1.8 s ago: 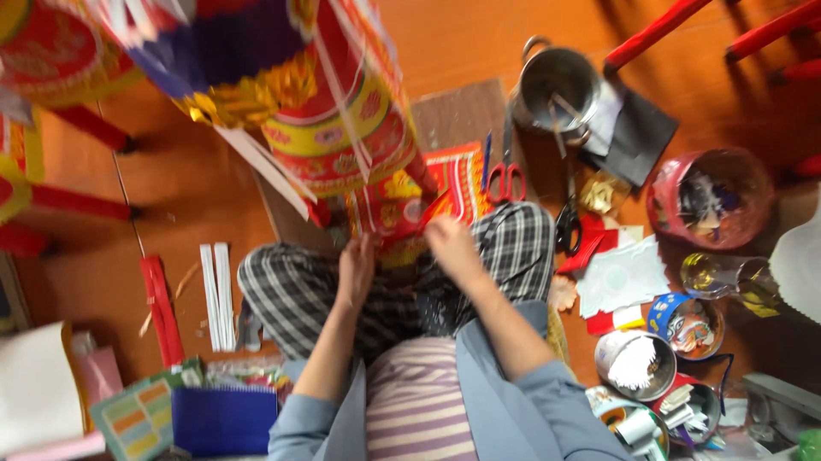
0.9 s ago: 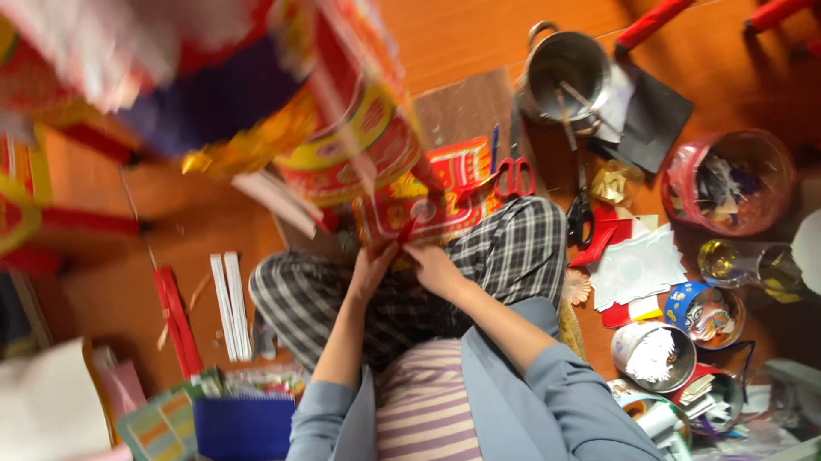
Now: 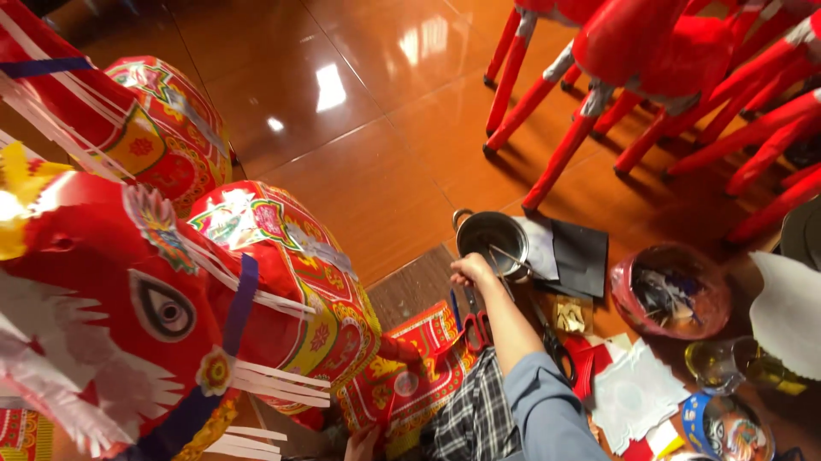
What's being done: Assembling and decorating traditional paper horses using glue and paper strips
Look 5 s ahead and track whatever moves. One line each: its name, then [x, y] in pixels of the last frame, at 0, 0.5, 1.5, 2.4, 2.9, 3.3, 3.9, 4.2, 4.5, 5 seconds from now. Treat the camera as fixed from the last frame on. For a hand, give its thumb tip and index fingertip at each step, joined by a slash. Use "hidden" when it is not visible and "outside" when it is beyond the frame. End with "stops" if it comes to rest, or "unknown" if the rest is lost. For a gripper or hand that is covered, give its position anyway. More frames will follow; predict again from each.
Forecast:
red paper horse ear: [386, 414] [392, 412] outside [351, 433] [363, 438] [368, 432] [368, 425] [374, 425] [377, 421] [381, 426]
left hand: [386, 430]/[388, 417] [384, 424]/[393, 422] outside/[382, 450] [365, 432]/[369, 412] [362, 440]/[367, 426] [366, 433]/[369, 427] [369, 433]/[374, 427] [373, 434]/[377, 428] stops
right hand: [451, 265]/[454, 268] [412, 389]/[396, 374] outside/[374, 451] [376, 439]/[369, 439] [370, 429]/[371, 428] [376, 425]/[374, 424] [374, 426]/[370, 371] [385, 420]/[378, 374] [390, 417]/[386, 370] [386, 421]/[380, 379]

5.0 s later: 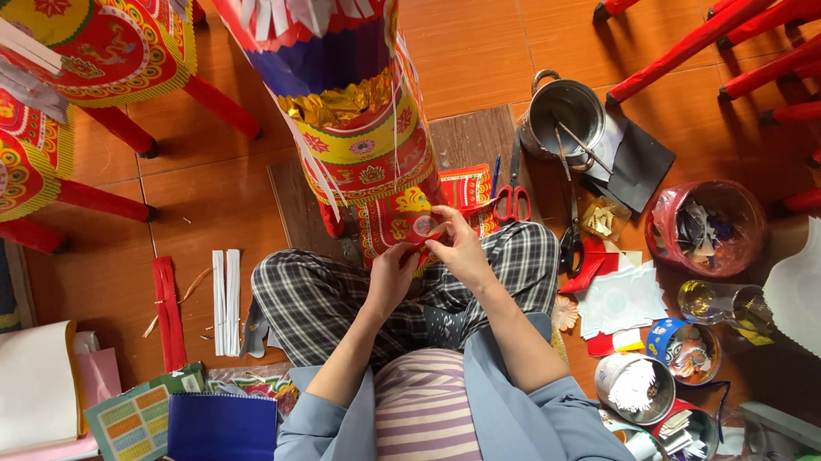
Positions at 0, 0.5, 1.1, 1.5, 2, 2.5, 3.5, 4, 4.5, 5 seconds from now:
red paper horse ear: [476, 207] [476, 207] [476, 207] [476, 207] [476, 207] [476, 207] [476, 207] [476, 207] [468, 204] [437, 224]
red paper horse ear: [421, 246] [418, 248] [419, 254] [419, 254] [423, 246] [423, 245] [428, 249] [420, 252] [400, 240] [406, 243]
left hand: [416, 253]/[420, 247] [420, 253]/[425, 246] [417, 255]/[425, 249] [417, 254]/[423, 247] [418, 254]/[422, 247] [417, 250]/[420, 248] [420, 254]/[418, 240] [399, 283]/[426, 262] [394, 275]/[416, 250] [412, 268]/[404, 262]
right hand: [427, 243]/[432, 205] [428, 249]/[434, 209] [428, 249]/[430, 252] [430, 250]/[427, 247] [425, 254]/[436, 224] [424, 252]/[436, 219] [440, 238]/[450, 206] [439, 230]/[435, 219] [455, 222]/[454, 228] [436, 226]/[438, 236]

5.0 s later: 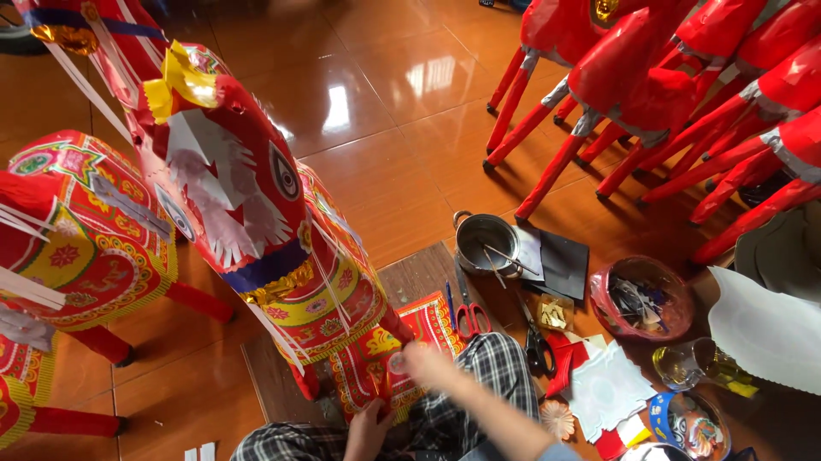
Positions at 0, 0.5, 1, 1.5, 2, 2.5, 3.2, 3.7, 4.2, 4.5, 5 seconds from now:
red paper horse ear: [405, 361] [384, 387] [378, 384] [377, 383] [370, 390] [343, 396] [326, 391] [340, 389] [360, 383] [371, 382] [382, 383]
red paper horse ear: [384, 388] [373, 389] [366, 390] [362, 388] [361, 390] [334, 380] [328, 379] [330, 377] [344, 376] [355, 374] [357, 375]
wooden glue stick: [494, 266] [495, 258] [489, 257] [473, 271] [480, 281] [421, 382] [416, 396] [423, 394] [436, 379] [488, 263] [493, 276]
left hand: [394, 413]/[385, 409] [397, 413]/[381, 416] [391, 413]/[382, 418] [388, 415]/[382, 419] [386, 408]/[380, 416] [358, 390]/[370, 385] [339, 397]/[353, 402] [342, 406]/[352, 412] [356, 399]/[360, 414] [372, 396]/[377, 408] [389, 398]/[388, 401]
right hand: [404, 363]/[408, 372] [506, 273]/[498, 267] [505, 276]/[500, 272] [483, 294]/[480, 289] [498, 315]/[487, 309] [466, 406]/[450, 397] [452, 409]/[439, 401] [448, 408]/[435, 404] [458, 381]/[445, 384] [515, 285]/[503, 284] [392, 397]/[372, 385]

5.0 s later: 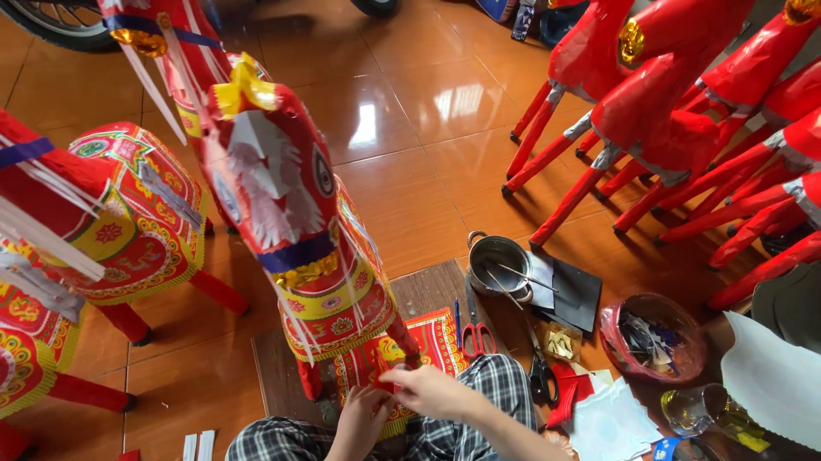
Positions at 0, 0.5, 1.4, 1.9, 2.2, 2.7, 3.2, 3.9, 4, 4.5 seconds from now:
red paper horse ear: [389, 378] [396, 372] [329, 43] [296, 43] [312, 48] [315, 56] [313, 55] [300, 58] [289, 70] [289, 67]
red paper horse ear: [363, 375] [359, 383] [31, 129] [98, 48] [103, 48] [137, 77] [141, 79] [133, 81] stops
left hand: [392, 401]/[390, 404] [376, 422]/[377, 397] [151, 181]/[101, 126] [190, 119]/[151, 49] [192, 116]/[156, 45] [211, 141]/[197, 70] [223, 159]/[203, 77] [223, 160]/[216, 82] [221, 161]/[213, 80] [226, 157]/[214, 76]
right hand: [396, 396]/[378, 382] [396, 402]/[398, 401] [307, 107]/[321, 118] [290, 119]/[293, 117] [318, 132]/[298, 118] [282, 145]/[294, 131] [279, 146]/[284, 126] [299, 148]/[276, 146] [343, 156]/[302, 137] [319, 153]/[295, 140]

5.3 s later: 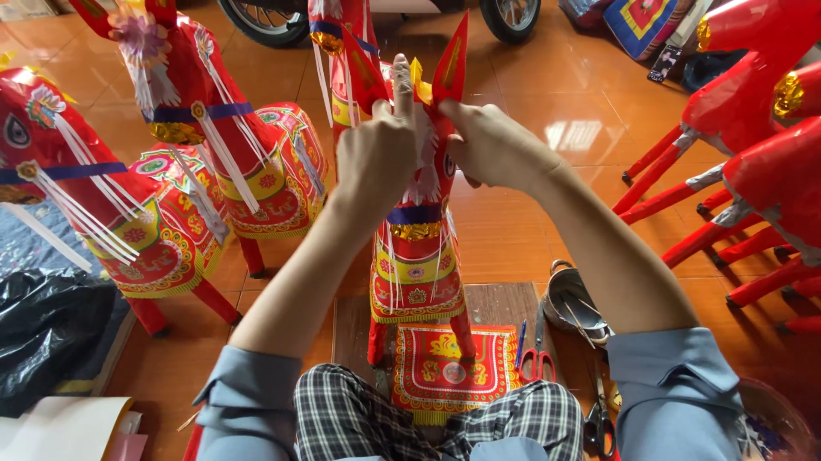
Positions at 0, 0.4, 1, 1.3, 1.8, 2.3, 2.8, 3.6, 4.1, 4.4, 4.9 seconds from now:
red paper horse ear: [449, 67] [450, 66] [445, 68] [443, 63] [437, 78] stops
red paper horse ear: [364, 70] [352, 62] [341, 52] [338, 57] [361, 91] stops
wooden glue stick: [579, 328] [579, 328] [579, 328] [579, 328] [579, 328] [579, 328] [579, 328] [579, 328] [573, 307] [558, 313] [572, 327]
pink pleated paper flower: hidden hidden hidden hidden hidden outside outside [453, 394] [439, 396] [448, 392] [509, 313]
left hand: [395, 134]/[410, 90] [370, 117]/[389, 53] [428, 77]/[433, 41] [426, 80]/[444, 24] [385, 119]/[366, 111] [491, 433]/[500, 431] outside [456, 384]/[461, 379] [432, 375]/[443, 380] [441, 377]/[427, 386] [503, 305]/[511, 298]
right hand: [451, 143]/[430, 126] [455, 139]/[437, 140] [467, 143]/[440, 141] [461, 131]/[436, 123] [498, 247]/[493, 222] outside outside [558, 340]/[563, 340] [583, 333]/[583, 316] [557, 339]/[559, 332] [591, 344]/[583, 334]

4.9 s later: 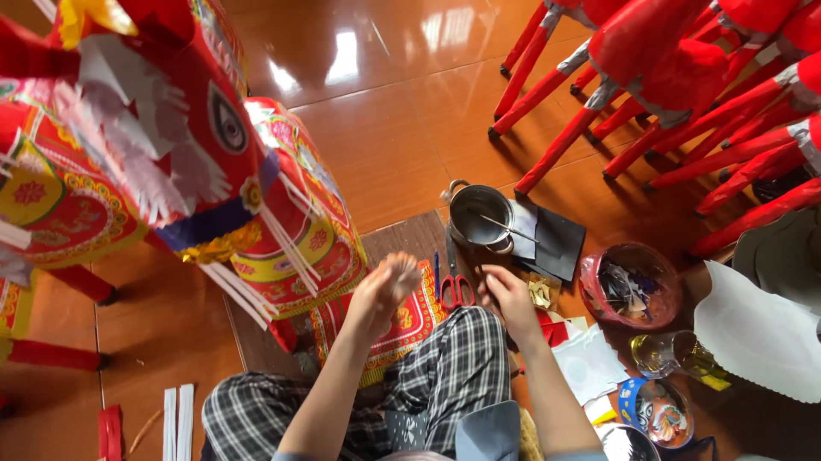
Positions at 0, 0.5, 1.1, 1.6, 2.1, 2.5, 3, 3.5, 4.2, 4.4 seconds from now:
wooden glue stick: [472, 260] [433, 289] [432, 290] [479, 243] [493, 245] stops
pink pleated paper flower: [403, 275] [397, 258] [389, 262] [386, 312] [371, 345] [388, 351] [395, 354] [402, 355] [424, 354] [424, 354]
left hand: [393, 273]/[400, 259] [388, 257]/[399, 248] [379, 260]/[391, 248] [375, 304]/[388, 293] [358, 338]/[355, 353] [378, 342]/[377, 347] [392, 344]/[387, 349] [404, 342]/[410, 339] [428, 345]/[433, 345] [427, 344]/[432, 344]
right hand: [490, 278]/[481, 268] [475, 328]/[466, 315] [476, 328]/[468, 319] [497, 272]/[498, 255] [512, 267]/[517, 252] [619, 380]/[617, 378] [655, 451]/[650, 454] [671, 452]/[666, 454] [626, 444]/[622, 440] [629, 438]/[625, 439]

